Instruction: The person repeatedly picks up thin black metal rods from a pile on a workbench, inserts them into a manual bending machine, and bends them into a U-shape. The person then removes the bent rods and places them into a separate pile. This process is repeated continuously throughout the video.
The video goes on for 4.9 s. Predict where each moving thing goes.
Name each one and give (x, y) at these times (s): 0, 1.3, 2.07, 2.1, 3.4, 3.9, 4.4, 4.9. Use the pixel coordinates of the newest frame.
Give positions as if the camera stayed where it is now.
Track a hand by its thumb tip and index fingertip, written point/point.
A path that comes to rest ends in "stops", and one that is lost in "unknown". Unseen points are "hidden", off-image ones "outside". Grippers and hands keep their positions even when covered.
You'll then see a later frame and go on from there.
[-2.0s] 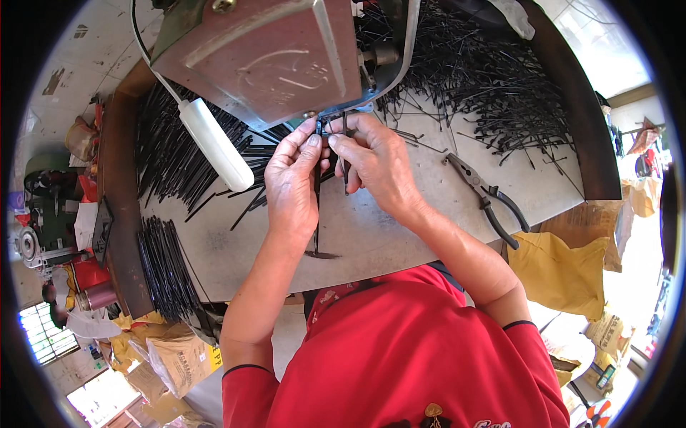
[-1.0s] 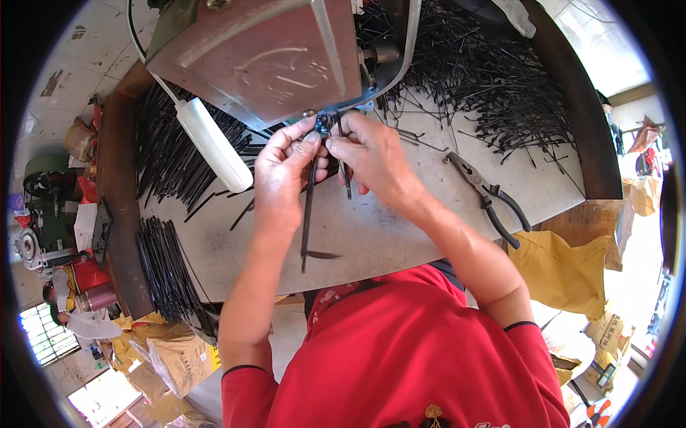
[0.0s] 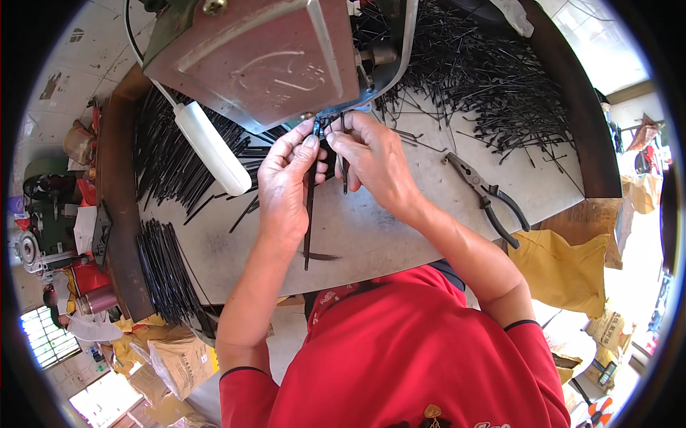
long black metal rod: (311, 198) (312, 198) (296, 204) (293, 203) (324, 194) (326, 185) (277, 138) (277, 140)
short black metal rod: (344, 155) (344, 156) (346, 156) (346, 156) (350, 158) (355, 157) (366, 116) (368, 115)
left hand: (312, 140)/(313, 125) (311, 141)/(314, 126) (306, 138)/(306, 127) (307, 137)/(306, 126) (329, 187)/(326, 167) (329, 190)/(327, 169) (280, 134)/(270, 133) (284, 134)/(279, 134)
right hand: (336, 137)/(333, 141) (335, 138)/(332, 141) (332, 134)/(333, 143) (333, 134)/(334, 142) (353, 155)/(348, 139) (357, 151)/(353, 150) (381, 108)/(367, 110) (385, 107)/(371, 109)

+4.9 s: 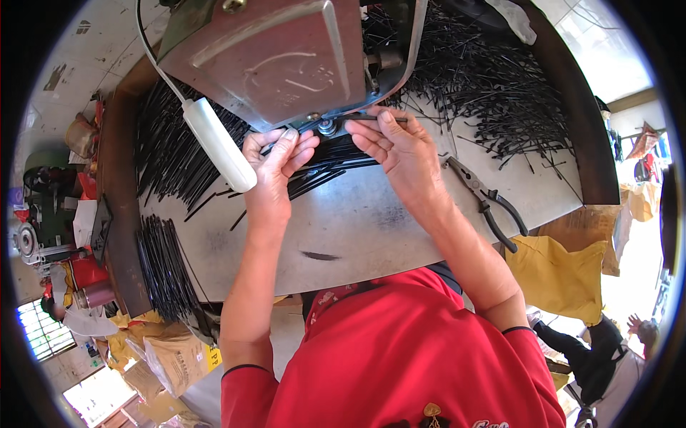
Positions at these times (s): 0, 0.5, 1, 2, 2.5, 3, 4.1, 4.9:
long black metal rod: (281, 140) (281, 142) (283, 143) (282, 146) (285, 143) (282, 144) (295, 125) (272, 210)
short black metal rod: (371, 118) (372, 118) (371, 120) (371, 117) (375, 120) (372, 119) (336, 118) hidden
left hand: (287, 134)/(283, 134) (285, 136)/(283, 137) (286, 139)/(285, 138) (286, 140)/(277, 142) (290, 139)/(288, 139) (288, 140)/(280, 142) (261, 133)/(267, 127) (249, 148)/(257, 141)
right hand: (388, 111)/(375, 112) (389, 110)/(373, 113) (381, 113)/(368, 115) (384, 112)/(368, 114) (389, 112)/(374, 116) (387, 111)/(372, 115) (387, 125)/(376, 130) (535, 161)/(533, 148)

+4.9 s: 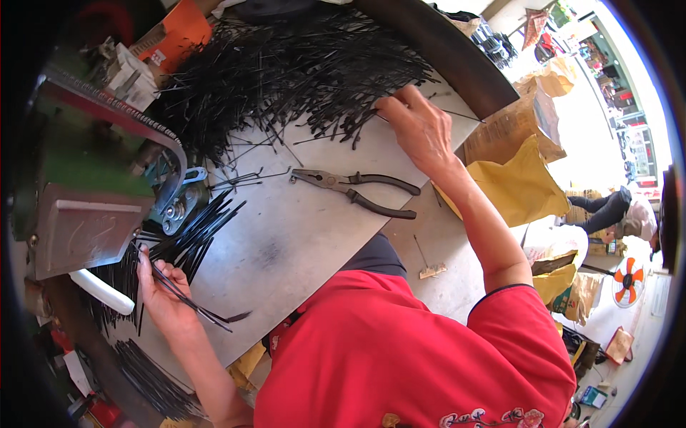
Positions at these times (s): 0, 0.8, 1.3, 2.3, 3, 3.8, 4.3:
long black metal rod: (184, 296) (198, 273) (197, 274) (209, 272) (212, 267) (211, 268) (184, 311)
long thin black wire rod: hidden (241, 257) (239, 258) (247, 250) (247, 244) (242, 249) (196, 310)
left hand: (140, 257)/(144, 246) (174, 220)/(173, 213) (174, 219)/(173, 212) (181, 230)/(181, 231) (178, 221)/(175, 229) (178, 215)/(171, 223) (159, 266)/(151, 268)
right hand: (394, 114)/(383, 105) (185, 213)/(190, 217) (185, 210)/(191, 216) (195, 218)/(200, 221) (193, 216)/(195, 223) (188, 213)/(189, 224) (195, 246)/(202, 253)

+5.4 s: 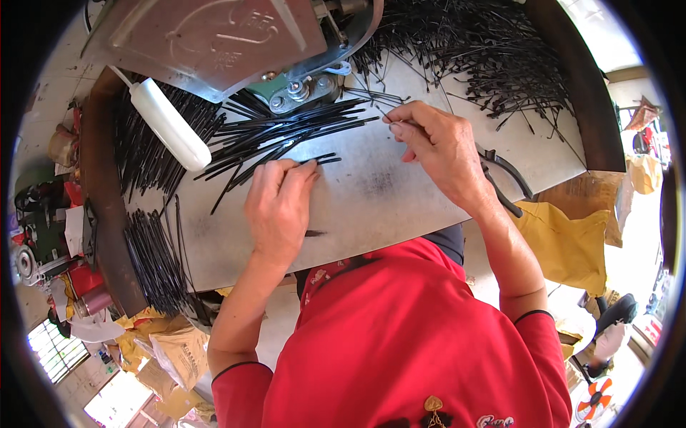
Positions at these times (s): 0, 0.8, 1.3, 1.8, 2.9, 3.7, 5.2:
short black metal rod: (305, 163) (278, 117) (285, 118) (285, 119) (372, 136) (382, 157) (327, 119)
small hooked wire: (386, 116) (330, 117) (318, 103) (318, 103) (345, 144) (363, 149) (312, 107)
left hand: (310, 176)/(312, 165) (282, 115)/(276, 98) (285, 107)/(288, 92) (287, 106)/(291, 93) (270, 142)/(271, 136) (211, 131)/(209, 123) (289, 105)/(288, 92)
right hand: (397, 128)/(396, 120) (333, 121)/(333, 114) (323, 113)/(324, 100) (325, 112)/(324, 99) (373, 132)/(371, 132) (369, 158)/(366, 149) (313, 101)/(306, 104)

